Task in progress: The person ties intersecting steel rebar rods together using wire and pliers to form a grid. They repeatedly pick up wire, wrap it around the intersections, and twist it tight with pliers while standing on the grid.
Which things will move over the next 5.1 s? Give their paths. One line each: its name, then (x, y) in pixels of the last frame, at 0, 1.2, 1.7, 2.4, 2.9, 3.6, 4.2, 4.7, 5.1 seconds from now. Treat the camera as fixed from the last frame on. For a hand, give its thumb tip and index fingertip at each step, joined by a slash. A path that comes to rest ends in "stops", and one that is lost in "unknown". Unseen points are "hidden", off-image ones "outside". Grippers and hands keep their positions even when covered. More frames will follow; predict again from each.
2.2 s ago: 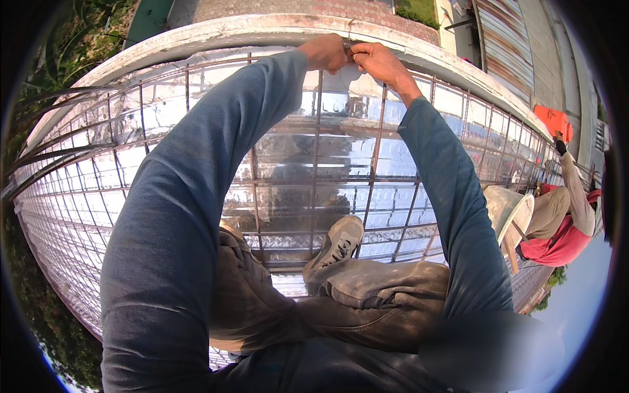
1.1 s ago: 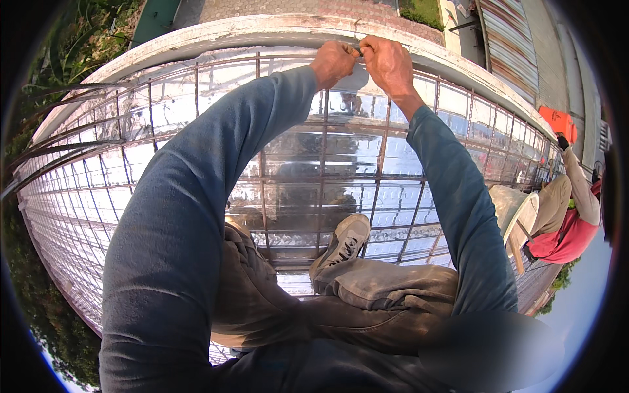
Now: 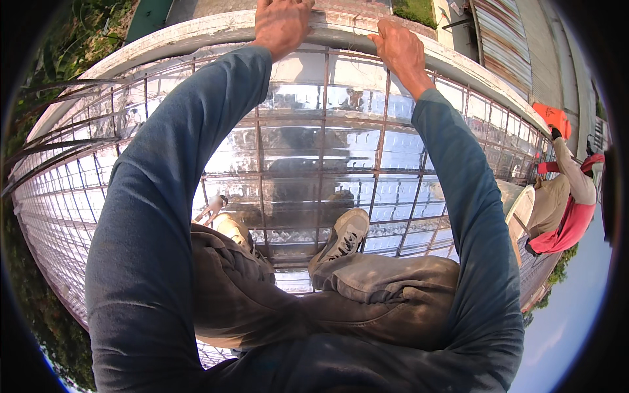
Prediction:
left hand: (314, 24)/(311, 8) (337, 58)/(333, 51) (285, 44)/(281, 35) (245, 75)/(244, 62) (203, 151)/(206, 126) (252, 123)/(254, 102) (251, 97)/(251, 88) (178, 172)/(177, 172) (223, 210)/(216, 185)
right hand: (372, 35)/(385, 37) (361, 60)/(371, 54) (378, 54)/(386, 53) (372, 58)/(375, 57) (286, 158)/(296, 149) (318, 187)/(325, 181) (334, 176)/(332, 173) (343, 210)/(340, 208) (341, 210)/(341, 206)

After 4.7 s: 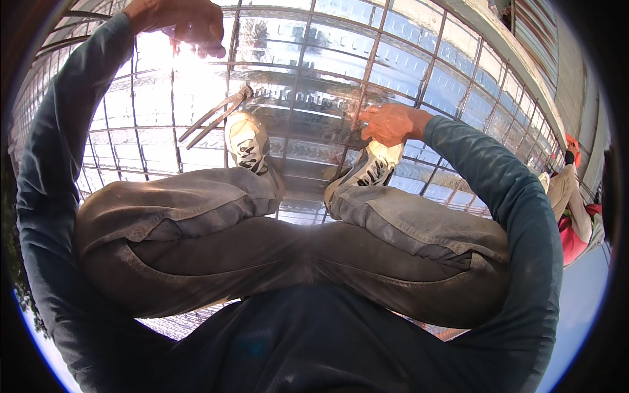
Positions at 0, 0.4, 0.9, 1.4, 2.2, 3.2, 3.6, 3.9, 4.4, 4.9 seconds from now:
metal pliers: (218, 115) (218, 115) (213, 119) (135, 132) (145, 96) (111, 91) (67, 278) (102, 346) outside outside
left hand: (209, 43)/(205, 48) (242, 108)/(240, 82) (266, 116)/(259, 99) (216, 66)/(201, 78) (213, 54)/(202, 71) (189, 24)/(190, 38) (82, 180)/(98, 187) (88, 241)/(108, 244) (110, 326)/(125, 312) outside
right hand: (374, 137)/(370, 135) (375, 134)/(375, 132) (380, 70)/(371, 70) (318, 54)/(318, 56) (315, 46)/(318, 48) (354, 85)/(353, 87) (385, 172)/(382, 171) (421, 275)/(419, 272) (511, 307)/(509, 301) (523, 247)/(517, 246)

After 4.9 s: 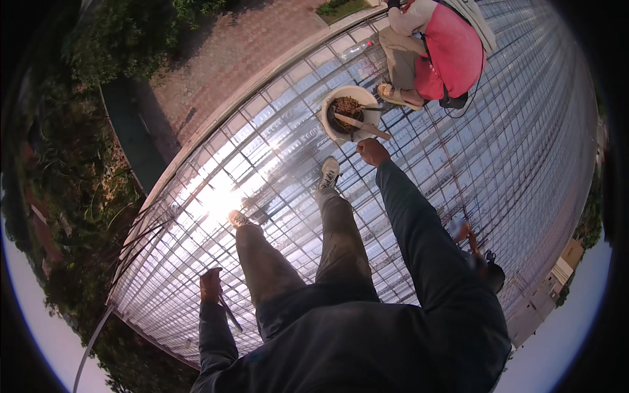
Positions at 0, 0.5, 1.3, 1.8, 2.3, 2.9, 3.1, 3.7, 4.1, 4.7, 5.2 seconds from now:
metal pliers: (227, 309) (236, 283) (254, 295) (289, 291) (297, 277) hidden hidden hidden hidden (294, 135) (290, 122)
white bucket with wooden handle: (350, 113) (356, 113) (390, 132) (453, 151) (473, 138) (465, 143) (465, 143) (465, 143) hidden hidden hidden
left hand: (217, 268)/(222, 269) (230, 237)/(237, 239) (248, 242)/(253, 244) (281, 233)/(285, 235) (291, 220)/(293, 224) (289, 160)/(291, 165) (279, 137)/(281, 140) (290, 134)/(291, 138) (298, 123)/(297, 128) (289, 118)/(286, 126) (323, 34)/(319, 35)
right hand: (358, 149)/(361, 151) (371, 130)/(371, 132) (427, 153)/(424, 156) (475, 161)/(471, 165) (490, 165)/(489, 169) (463, 161)/(460, 166) (428, 115)/(427, 122) (378, 50)/(375, 52) (380, 58)/(376, 59) (348, 23)/(344, 23) (344, 20)/(341, 18)

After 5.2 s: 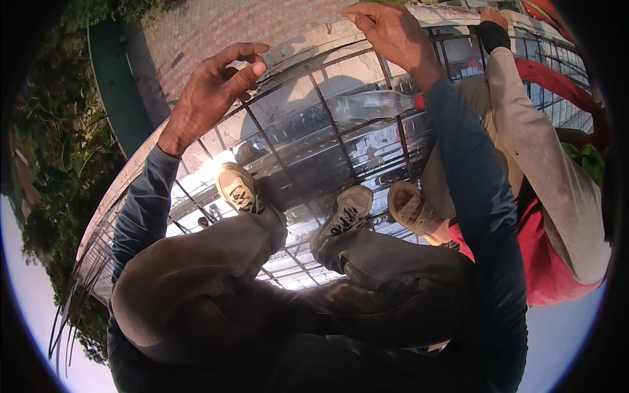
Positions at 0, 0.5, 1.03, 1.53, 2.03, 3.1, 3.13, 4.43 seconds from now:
clear plastic bottle with red cap: (375, 104) (375, 104) (375, 104) (353, 103) (253, 153) (277, 163) stops
thin tie wire: hidden (320, 50) (235, 66) (189, 97) (155, 127) (318, 25) (319, 25) (332, 27)
left hand: (266, 70)/(265, 56) (318, 64)/(311, 61) (206, 91)/(212, 89) (126, 150)/(133, 141) (147, 142)/(154, 132) (305, 35)/(302, 34) (306, 36)/(303, 34) (319, 37)/(317, 32)
right hand: (352, 16)/(346, 8) (330, 45)/(327, 43) (342, 20)/(338, 9) (371, 121)/(357, 91) (282, 158)/(269, 135) (334, 18)/(336, 19) (335, 17)/(337, 19) (340, 28)/(347, 31)

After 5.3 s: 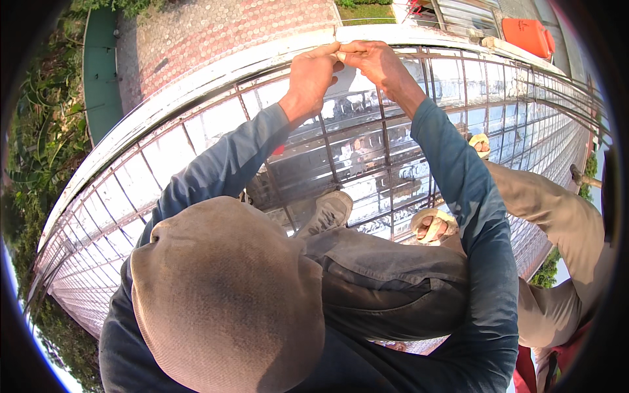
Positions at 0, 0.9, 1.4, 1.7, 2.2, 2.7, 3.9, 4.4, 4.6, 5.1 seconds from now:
thin tie wire: (339, 51) (338, 46) (339, 49) (343, 50) (334, 44) (333, 46) (332, 40) (340, 48) (327, 60) (326, 51)
left hand: (336, 55)/(340, 48) (330, 53)/(333, 53) (328, 52)/(334, 50) (332, 52)/(340, 51) (331, 51)/(337, 53) (331, 52)/(336, 50) (337, 57)/(337, 42) (322, 39)/(334, 34) (335, 33)/(343, 30) (330, 42)/(333, 32)
right hand: (342, 52)/(340, 60) (331, 15)/(333, 14) (348, 48)/(352, 50) (340, 56)/(335, 60) (338, 46)/(338, 63) (332, 52)/(334, 68) (342, 51)/(341, 53) (361, 53)/(356, 55) (332, 73)/(327, 76) (331, 62)/(329, 65)

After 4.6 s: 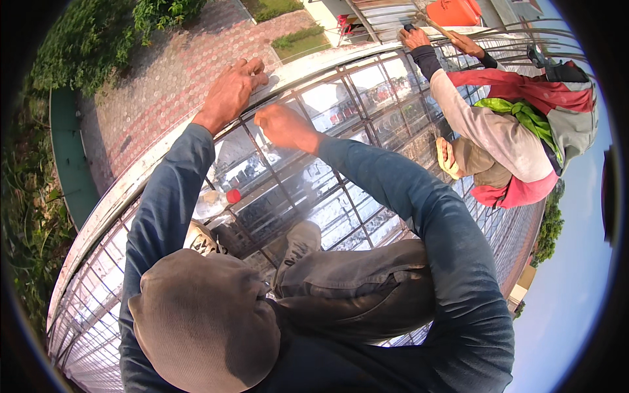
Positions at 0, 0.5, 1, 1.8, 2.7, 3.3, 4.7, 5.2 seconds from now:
thin tie wire: (255, 110) (251, 103) (270, 97) (258, 130) (275, 126) (269, 114) (273, 104) (270, 98)
left hand: (253, 85)/(259, 80) (252, 94)/(252, 85) (257, 97)/(257, 90) (234, 130)/(244, 117) (267, 119)/(266, 125) (270, 118)/(274, 124) (256, 109)/(268, 108) (267, 108)/(268, 108)
right hand: (262, 120)/(260, 124) (257, 111)/(257, 115) (283, 89)/(282, 96) (290, 144)/(288, 143) (284, 137)/(288, 138) (274, 110)/(274, 104) (280, 103)/(284, 105) (278, 91)/(283, 93)

